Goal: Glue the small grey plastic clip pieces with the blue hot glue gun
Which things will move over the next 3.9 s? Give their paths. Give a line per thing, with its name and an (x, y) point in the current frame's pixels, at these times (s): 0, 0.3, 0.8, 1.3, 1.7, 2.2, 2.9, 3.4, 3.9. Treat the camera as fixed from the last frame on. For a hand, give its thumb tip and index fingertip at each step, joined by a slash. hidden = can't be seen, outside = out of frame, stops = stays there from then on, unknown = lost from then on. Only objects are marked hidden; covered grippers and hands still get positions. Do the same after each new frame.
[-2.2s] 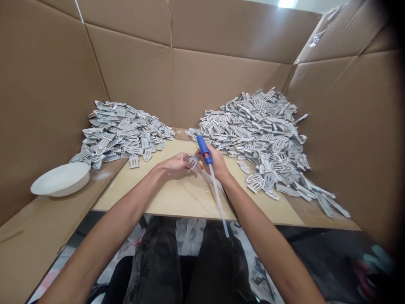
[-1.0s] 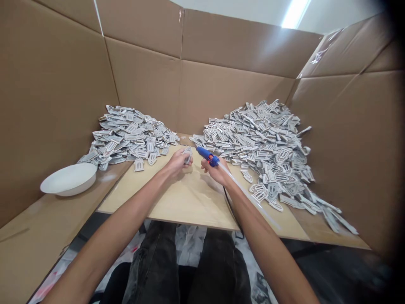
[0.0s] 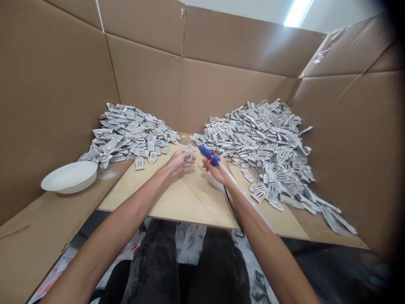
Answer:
small grey plastic clip: (189, 154) (191, 157) (190, 160) (199, 162) (200, 161) (199, 164) (189, 153) stops
left hand: (194, 152)/(194, 153) (194, 158)/(196, 158) (190, 161)/(192, 157) (202, 168)/(204, 168) (203, 167)/(203, 168) (204, 169)/(207, 167) (192, 150)/(192, 150) (196, 150)/(193, 150) (196, 151)/(194, 152)

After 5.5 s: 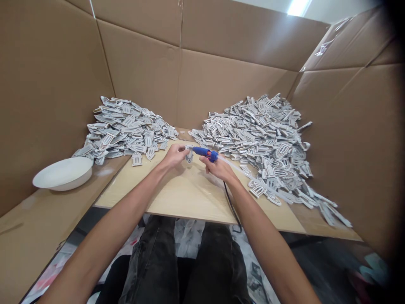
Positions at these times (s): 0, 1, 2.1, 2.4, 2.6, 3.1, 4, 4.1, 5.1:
blue hot glue gun: (206, 154) (223, 143) (205, 150) (212, 150) (215, 155) (212, 158) (214, 146) (212, 147) (211, 146)
small grey plastic clip: (189, 155) (149, 110) hidden hidden hidden hidden hidden hidden hidden
small grey plastic clip: hidden hidden hidden (193, 161) (193, 161) (191, 158) (194, 152) (193, 153) (193, 156)
left hand: (191, 151)/(190, 154) (150, 103)/(146, 105) (189, 159)/(189, 155) (194, 164)/(194, 155) (194, 165)/(192, 161) (192, 157)/(190, 157) (203, 158)/(200, 154) (205, 157)/(199, 155) (201, 162)/(198, 157)
right hand: (199, 156)/(207, 167) (215, 141)/(217, 155) (200, 155)/(202, 155) (205, 157)/(210, 158) (211, 168)/(214, 163) (212, 170)/(214, 165) (202, 155)/(204, 155) (201, 157)/(203, 156) (203, 155)/(207, 151)

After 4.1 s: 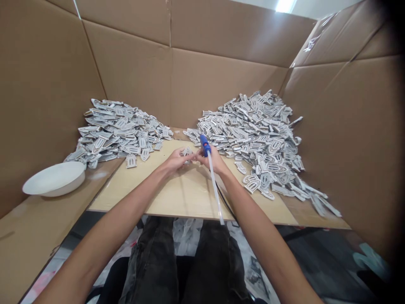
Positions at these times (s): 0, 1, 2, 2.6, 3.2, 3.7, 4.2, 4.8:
blue hot glue gun: (206, 145) (204, 145) (199, 148) (198, 148) (194, 149) (200, 148) (198, 150) (197, 150)
small grey plastic clip: (187, 153) (188, 155) (191, 159) (190, 158) (187, 158) (182, 149) (181, 147) (181, 145)
left hand: (199, 156)/(193, 154) (195, 161)/(192, 156) (192, 167)/(194, 166) (198, 165)/(197, 158) (201, 161)/(194, 157) (185, 147)/(182, 146) (189, 149)/(182, 144) (186, 150)/(183, 144)
right hand: (195, 156)/(198, 155) (197, 154)/(201, 150) (197, 158)/(198, 154) (196, 159)/(197, 154) (194, 157)/(194, 153) (194, 147)/(196, 160) (190, 149)/(196, 163) (187, 150)/(196, 161)

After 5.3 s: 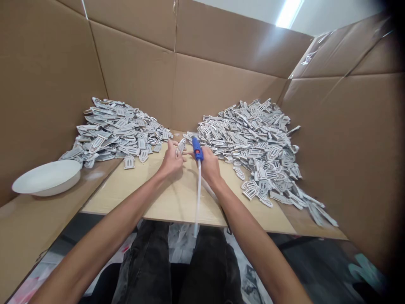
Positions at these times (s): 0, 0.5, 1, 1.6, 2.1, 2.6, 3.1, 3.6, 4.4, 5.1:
blue hot glue gun: (197, 149) (200, 155) (198, 155) (194, 158) (204, 150) stops
small grey plastic clip: (181, 147) (181, 154) (183, 154) (182, 154) (188, 153) stops
left hand: (186, 153)/(182, 146) (183, 150)/(182, 154) (184, 151)/(182, 153) (184, 152)/(181, 152) (190, 152)/(186, 154) (192, 150)/(187, 154) (192, 151)/(187, 154) (193, 154)/(188, 152) stops
right hand: (191, 152)/(195, 157) (192, 155)/(197, 166) (190, 156)/(197, 168) (185, 160)/(195, 165) (193, 154)/(197, 157) stops

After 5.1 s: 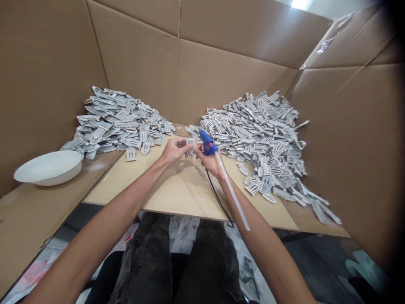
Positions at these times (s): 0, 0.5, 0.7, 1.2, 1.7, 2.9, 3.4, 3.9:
blue hot glue gun: (208, 142) (206, 142) (204, 142) (197, 145) (193, 148) (207, 141) (209, 140) (211, 140)
left hand: (199, 145)/(192, 147) (195, 144)/(189, 143) (195, 142)/(191, 143) (194, 141)/(191, 143) (195, 139)/(189, 144) (191, 142)/(190, 143) (191, 140)/(188, 142) (188, 136)/(179, 135)

